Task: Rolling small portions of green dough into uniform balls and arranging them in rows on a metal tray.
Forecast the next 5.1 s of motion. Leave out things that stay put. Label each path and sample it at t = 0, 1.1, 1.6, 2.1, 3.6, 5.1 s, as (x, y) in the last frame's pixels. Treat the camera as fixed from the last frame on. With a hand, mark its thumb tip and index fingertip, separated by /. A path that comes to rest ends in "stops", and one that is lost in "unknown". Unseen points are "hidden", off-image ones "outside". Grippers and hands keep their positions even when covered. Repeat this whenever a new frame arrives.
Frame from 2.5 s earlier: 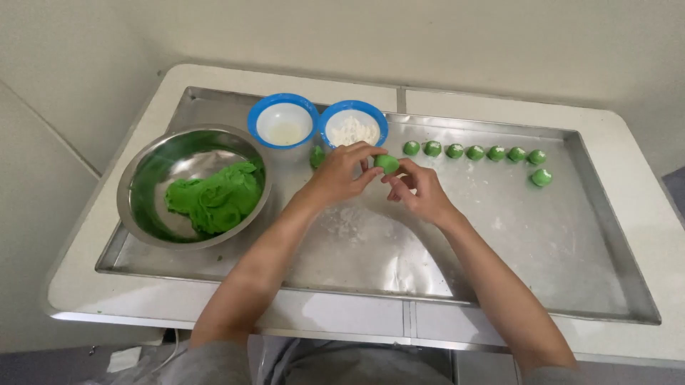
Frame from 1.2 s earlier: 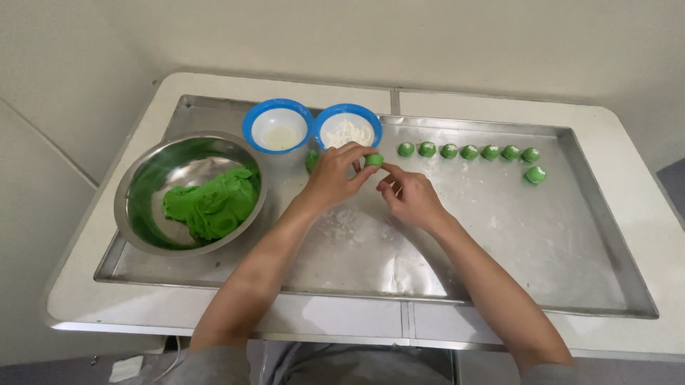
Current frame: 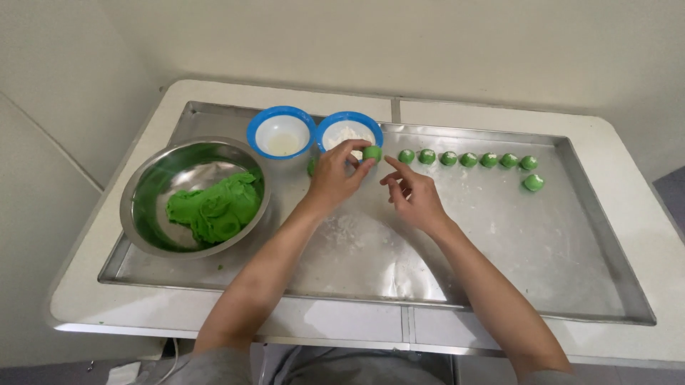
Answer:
small green dough ball: (371, 154) (366, 152) (381, 168) (375, 151) (379, 166) (368, 173)
left hand: (373, 162)/(371, 145) (368, 155)/(364, 142) (383, 178)/(380, 159) (342, 174)/(331, 164) (370, 182)/(380, 149) (373, 167)/(373, 178)
right hand: (393, 182)/(387, 158) (394, 183)/(387, 157) (392, 166)/(385, 158) (370, 158)/(371, 141) (384, 168)/(372, 153) (379, 186)/(380, 162)

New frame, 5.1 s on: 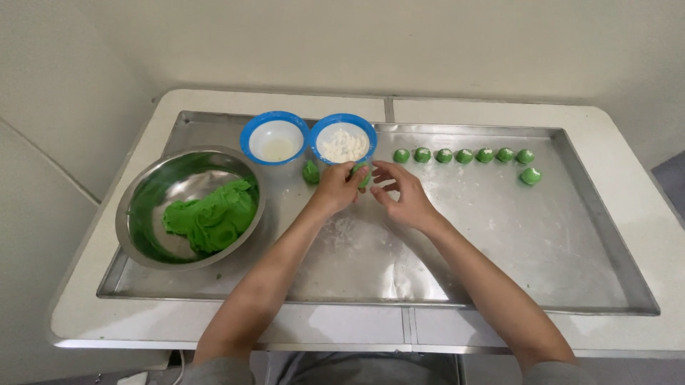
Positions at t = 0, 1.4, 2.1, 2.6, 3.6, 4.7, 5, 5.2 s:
small green dough ball: (362, 175) (350, 165) (376, 178) (374, 182) (378, 170) (379, 176) (371, 171) (366, 166)
left hand: (366, 169)/(367, 180) (356, 163)/(357, 166) (378, 185)/(379, 168) (383, 193)/(392, 167) (380, 178)/(375, 159) (375, 183)/(379, 171) (369, 174)/(372, 162) (365, 167)/(367, 151)
right hand: (372, 188)/(373, 164) (378, 190)/(378, 174) (381, 180)/(379, 170) (375, 177)/(373, 175) (387, 171)/(387, 168) (376, 190)/(383, 162) (381, 185)/(384, 163) (382, 181)/(382, 177)

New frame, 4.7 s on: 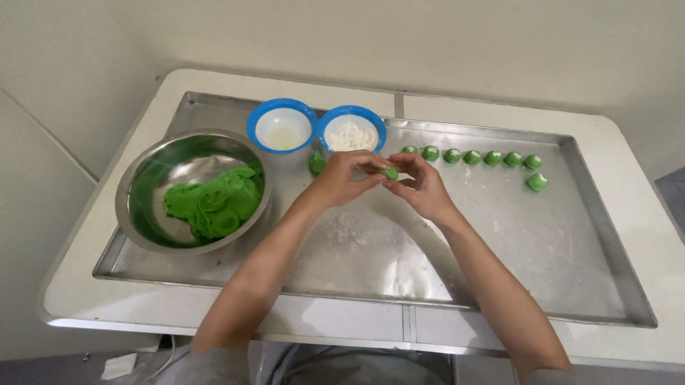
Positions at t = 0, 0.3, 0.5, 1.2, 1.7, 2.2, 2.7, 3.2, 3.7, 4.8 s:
small green dough ball: (389, 172) (381, 166) (375, 161) (384, 176) (389, 171) (383, 169) (377, 161) (383, 166) (379, 173) (401, 196)
left hand: (385, 179)/(389, 167) (380, 170)/(383, 157) (374, 162)/(378, 146) (381, 173)/(379, 161) (382, 184)/(393, 154) (373, 171)/(382, 157) (375, 162)/(384, 151) (382, 186)/(389, 148) (384, 178)/(390, 165) (360, 173)/(345, 169)
right hand: (384, 186)/(392, 158) (389, 181)/(394, 159) (391, 178)/(390, 173) (378, 186)/(379, 164) (385, 174)/(377, 169) (403, 165)/(373, 167) (385, 175)/(383, 155) (388, 173)/(393, 160) (392, 173)/(381, 170) (403, 200)/(397, 189)

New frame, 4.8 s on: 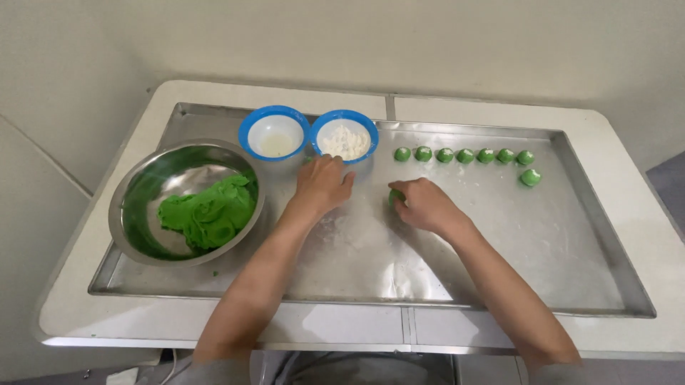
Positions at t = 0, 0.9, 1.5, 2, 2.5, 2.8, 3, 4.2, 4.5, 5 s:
small green dough ball: (396, 196) (405, 191) (411, 188) hidden hidden hidden hidden (408, 195) (405, 196) (401, 198)
left hand: (354, 175)/(340, 171) (330, 179)/(317, 162) (325, 184)/(319, 175) (325, 182)/(318, 177) (325, 182)/(321, 184) (329, 182)/(320, 183) (324, 184)/(319, 181) (324, 184)/(327, 177) stops
right hand: (399, 199)/(392, 188) (371, 213)/(370, 192) (408, 191)/(413, 176) (393, 198)/(404, 179) (418, 216)/(441, 191) (391, 207)/(408, 177) (422, 196)/(463, 178) (433, 194)/(433, 172) (379, 216)/(385, 188) (393, 209)/(405, 183)

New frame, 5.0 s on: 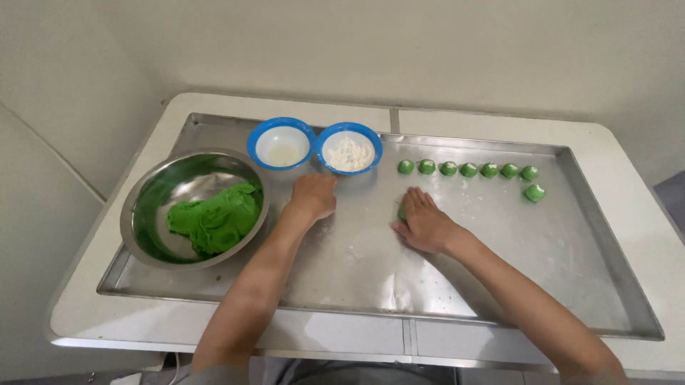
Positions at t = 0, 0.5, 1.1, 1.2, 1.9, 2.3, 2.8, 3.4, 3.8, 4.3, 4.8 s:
small green dough ball: (402, 213) hidden hidden hidden hidden hidden hidden (380, 248) (381, 246) (386, 197) (389, 188)
small irregular green dough lump: hidden (335, 192) (328, 191) (327, 192) (322, 193) (321, 204) (320, 218) (311, 210) stops
left hand: (327, 199)/(331, 193) (328, 198)/(328, 195) (329, 195)/(327, 194) (329, 196)/(327, 195) (336, 196)/(326, 202) (333, 195)/(327, 203) (334, 202)/(333, 199) (336, 184)/(335, 187) (337, 183)/(335, 183) (377, 188)/(386, 187) (391, 195)/(395, 179)
right hand: (395, 223)/(407, 198) (355, 214)/(359, 193) (380, 252)/(363, 225) (365, 232)/(352, 211) (347, 239)/(351, 212) (372, 221)/(392, 197) (353, 225)/(361, 199) (383, 244)/(360, 222) (392, 254)/(382, 232) (387, 210)/(386, 183) (376, 197)/(382, 170)

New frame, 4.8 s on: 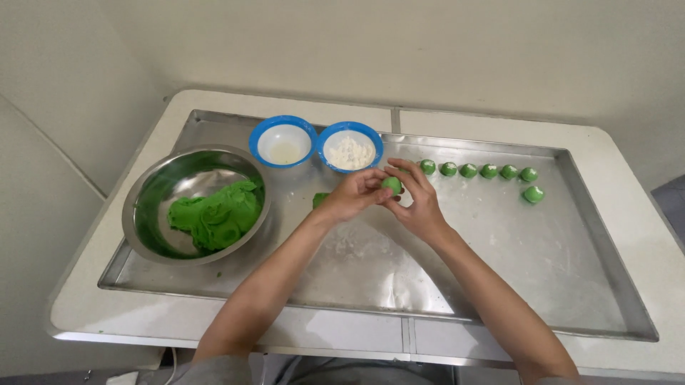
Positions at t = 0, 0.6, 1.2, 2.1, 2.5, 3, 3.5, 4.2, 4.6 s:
left hand: (393, 194)/(397, 178) (390, 196)/(379, 177) (376, 193)/(385, 170) (382, 194)/(391, 174) (381, 191)/(387, 173) (386, 193)/(394, 173) stops
right hand: (378, 195)/(385, 168) (374, 192)/(379, 171) (383, 181)/(379, 165) (379, 186)/(376, 171) (372, 193)/(385, 171) (370, 189)/(372, 178) (388, 174)/(380, 169) (380, 184)/(380, 172) (380, 187)/(391, 171)

